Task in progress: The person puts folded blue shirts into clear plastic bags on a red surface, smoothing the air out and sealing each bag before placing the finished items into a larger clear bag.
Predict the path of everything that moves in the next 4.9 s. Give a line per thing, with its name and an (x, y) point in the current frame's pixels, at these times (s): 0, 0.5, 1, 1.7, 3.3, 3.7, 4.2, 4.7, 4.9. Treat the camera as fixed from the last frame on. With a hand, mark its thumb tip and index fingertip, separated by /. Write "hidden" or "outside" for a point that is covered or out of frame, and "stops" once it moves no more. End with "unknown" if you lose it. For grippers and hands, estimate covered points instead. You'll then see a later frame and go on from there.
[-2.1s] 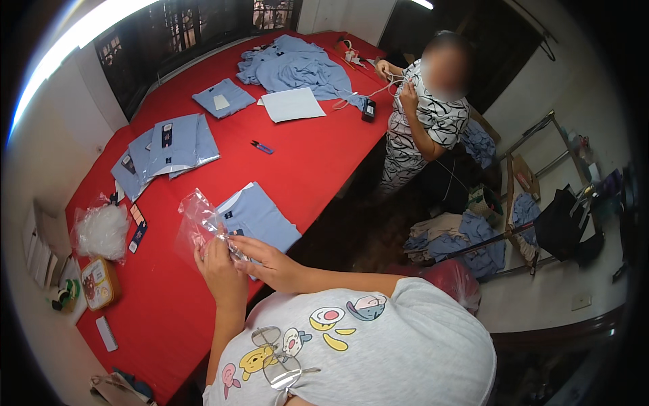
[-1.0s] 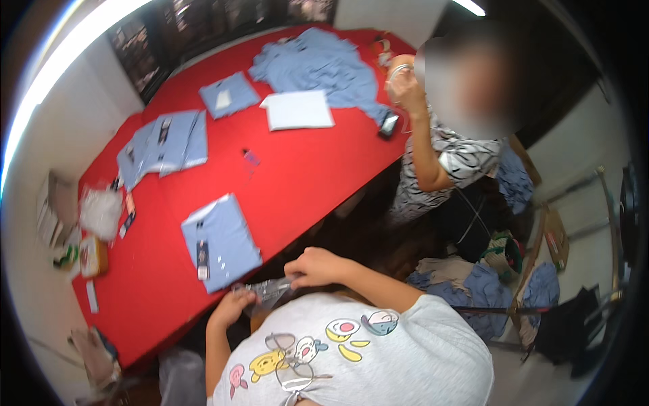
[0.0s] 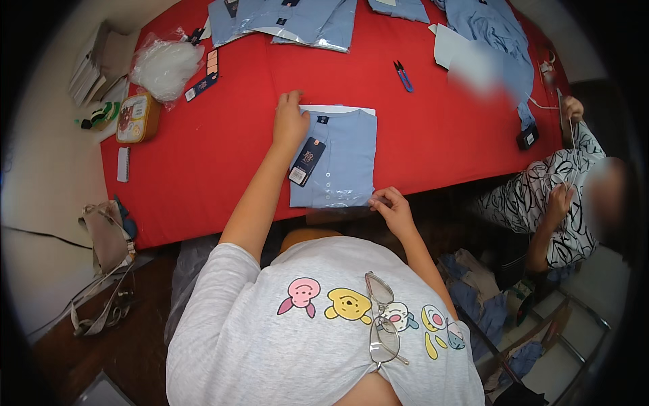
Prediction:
folded blue shirt with tag: (334, 157) (341, 182) (337, 182) (337, 182) (337, 182) (337, 182) (335, 177) (339, 181) (341, 179)
small clear plastic bag: (335, 208) (342, 226) (356, 229) (343, 227) (334, 217) (334, 216) (335, 210) (339, 184) (341, 179)
left hand: (310, 111)/(304, 91) (339, 141)/(331, 132) (352, 238)/(349, 224) (313, 230)/(311, 229) (286, 192)/(281, 194) (292, 176)/(289, 174) (299, 167)/(298, 160) (305, 137)/(303, 136) (304, 125)/(300, 129)
right hand: (370, 202)/(372, 200) (374, 218)/(375, 214) (378, 210)/(376, 207) (372, 192)/(373, 188) (364, 198)/(366, 194) (375, 185)/(377, 183) (377, 172)/(382, 171) (383, 147)/(387, 147) (383, 138)/(385, 138)

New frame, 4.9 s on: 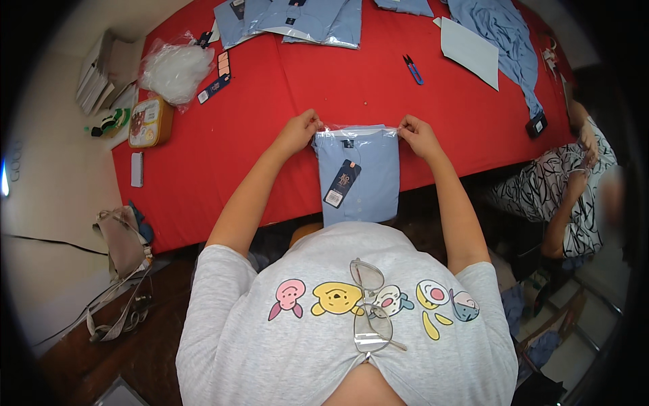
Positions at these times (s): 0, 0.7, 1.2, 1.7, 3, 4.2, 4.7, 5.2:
folded blue shirt with tag: (359, 176) (306, 47) (306, 122) (306, 122) (309, 139) (341, 148) (341, 148) (344, 155)
small clear plastic bag: (359, 176) (301, 56) (309, 133) (314, 133) (318, 149) (340, 155) (342, 154) (344, 159)
left hand: (320, 123)/(316, 127) (215, 77)/(207, 77) (269, 197)/(265, 191) (312, 186)/(308, 173) (305, 169)/(307, 159) (362, 131)/(374, 115) (353, 222)/(358, 185) (357, 207)/(366, 182)
right hand: (399, 134)/(401, 134) (416, 68)/(419, 68) (360, 195)/(363, 189) (352, 199)/(352, 193) (293, 168)/(291, 138) (343, 201)/(376, 179) (402, 220)/(397, 198) (383, 218)/(382, 211)

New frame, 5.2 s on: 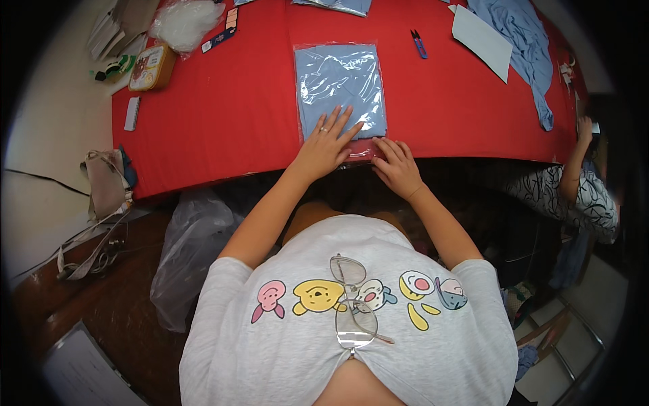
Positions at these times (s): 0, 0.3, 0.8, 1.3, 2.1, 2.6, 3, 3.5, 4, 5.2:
folded blue shirt with tag: (341, 93) (338, 81) stops
small clear plastic bag: (341, 101) (340, 95) (342, 90) (343, 93) (341, 96) (344, 85) (345, 82) stops
left hand: (351, 152)/(361, 125) (353, 126)/(362, 104) (368, 124)/(374, 97) (374, 126)/(379, 96) (333, 180)/(339, 151) (309, 135)/(307, 133) (311, 92)/(313, 96) (310, 92)/(309, 99) (342, 140)/(352, 121) (343, 153)/(356, 130)
right hand: (377, 168)/(377, 159) (373, 162)/(374, 155) (374, 157)/(372, 151) (395, 168)/(390, 159) (380, 159)/(367, 141) (386, 136)/(382, 134) (387, 105)/(387, 115) (384, 102)/(390, 109) (356, 101)/(357, 88) (344, 115)/(342, 112)

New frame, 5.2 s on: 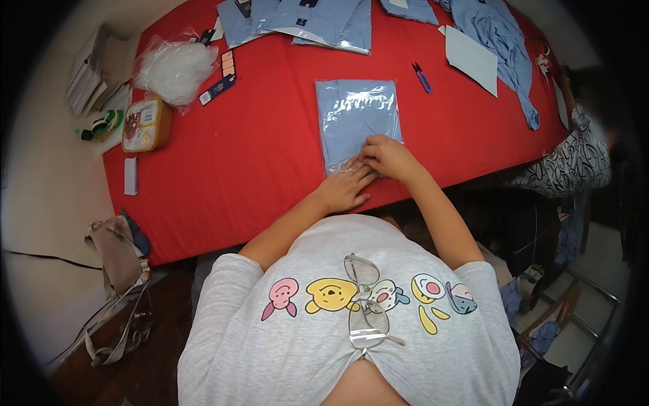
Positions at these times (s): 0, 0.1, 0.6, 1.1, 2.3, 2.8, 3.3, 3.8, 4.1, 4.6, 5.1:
folded blue shirt with tag: (359, 125) (359, 125) (359, 125) (359, 125) (359, 125) (359, 125) (359, 125) (347, 106) (349, 111) (334, 142) (332, 146)
small clear plastic bag: (359, 125) (360, 125) (361, 126) (363, 123) (354, 118) (354, 118) (354, 118) (345, 106) (348, 112) (334, 142) (332, 144)
left hand: (369, 197)/(377, 172) (368, 197)/(377, 172) (370, 195)/(382, 168) (358, 156)/(362, 132) (358, 102)/(365, 81) (358, 103)/(363, 81) (353, 98)/(356, 79) (337, 160)/(350, 138) (300, 143)/(308, 126) (277, 120)/(276, 120) (288, 169)/(292, 172)
right hand: (367, 160)/(363, 157) (367, 160)/(365, 156) (398, 134)/(399, 129) (391, 142)/(393, 137) (339, 151)/(357, 117) (335, 151)/(352, 118) (368, 162)/(370, 134) (377, 149)/(371, 138) (390, 138)/(378, 127) (395, 111)/(392, 106) (382, 164)/(377, 160)

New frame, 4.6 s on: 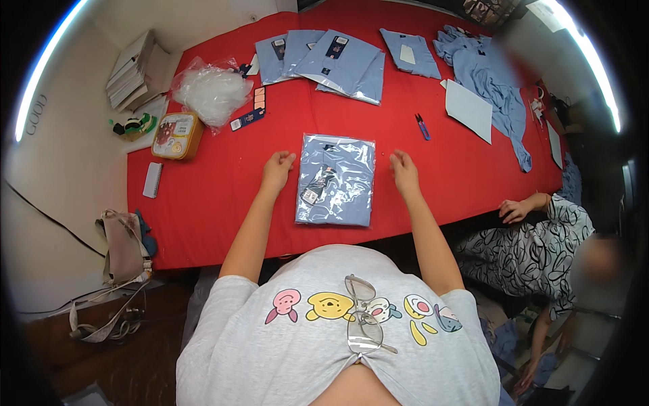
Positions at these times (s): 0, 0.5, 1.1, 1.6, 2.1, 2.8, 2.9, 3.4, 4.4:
folded blue shirt with tag: (337, 181) (335, 184) (338, 91) (342, 80) (340, 140) (363, 198) (365, 196) (349, 166) (341, 170)
small clear plastic bag: (337, 181) (335, 182) (338, 89) (342, 79) (340, 139) (363, 196) (366, 194) (349, 165) (341, 169)
stack of bagged blue shirts: (294, 57) (294, 57) (294, 57) (294, 65) (326, 101) (322, 156) (324, 155) (322, 161) (331, 159)
bagged blue shirt with tag: (339, 61) (339, 61) (339, 61) (339, 61) (368, 97) (379, 138) (379, 138) (379, 138) (443, 106)
left hand: (291, 156)/(290, 155) (296, 199)/(299, 202) (308, 108)/(308, 104) (278, 72)/(263, 67) (301, 140)/(291, 115) (328, 143)/(324, 133) (336, 145)/(330, 136) (308, 158)/(309, 157) (317, 162)/(311, 159)
right hand: (391, 158)/(389, 154) (375, 203)/(372, 200) (361, 103)/(365, 98) (357, 78)/(372, 84) (365, 153)/(372, 147) (382, 194)/(399, 186) (388, 193)/(400, 186) (378, 154)/(380, 148) (458, 96)/(453, 87)

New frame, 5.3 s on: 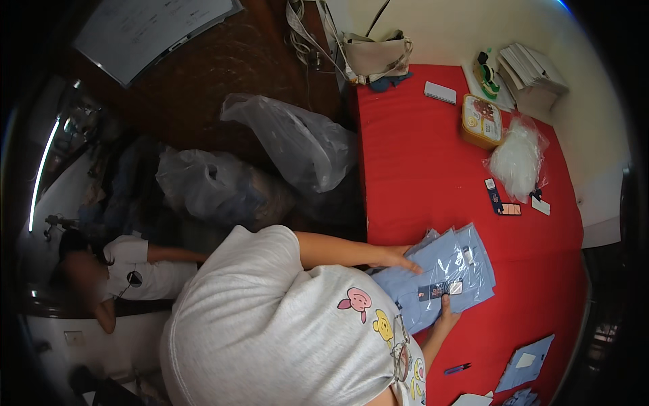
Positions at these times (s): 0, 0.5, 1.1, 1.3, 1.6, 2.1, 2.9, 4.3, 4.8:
folded blue shirt with tag: (426, 284) (425, 281) (431, 272) (431, 261) (429, 217) (397, 165) (288, 166) hidden hidden
small clear plastic bag: (426, 284) (425, 281) (431, 272) (431, 261) (429, 217) (397, 165) (288, 166) hidden hidden
stack of bagged blue shirts: (438, 272) (427, 272) (427, 245) (413, 226) (405, 187) (370, 147) (287, 162) hidden hidden
bagged blue shirt with tag: (434, 280) (428, 279) (429, 260) (422, 243) (414, 202) (382, 155) (286, 163) hidden hidden
large clear plastic bag: (296, 142) (296, 142) (296, 142) (296, 142) (296, 142) (294, 136) (272, 151) (308, 130) (303, 124)
left hand: (423, 273)/(423, 254) (435, 255)/(438, 250) (411, 258)/(430, 218) (373, 187)/(389, 188) (346, 153)/(362, 163) (289, 156)/(289, 153) (270, 200)/(274, 193) (270, 85)/(270, 91) (283, 85)/(260, 76)
right hand: (445, 296)/(460, 288) (442, 301)/(450, 292) (458, 264)/(452, 240) (451, 238)/(442, 215) (438, 201)/(426, 183) (395, 148)/(381, 143) (298, 146)/(294, 153) (362, 85)/(363, 80) (408, 249)/(423, 243)

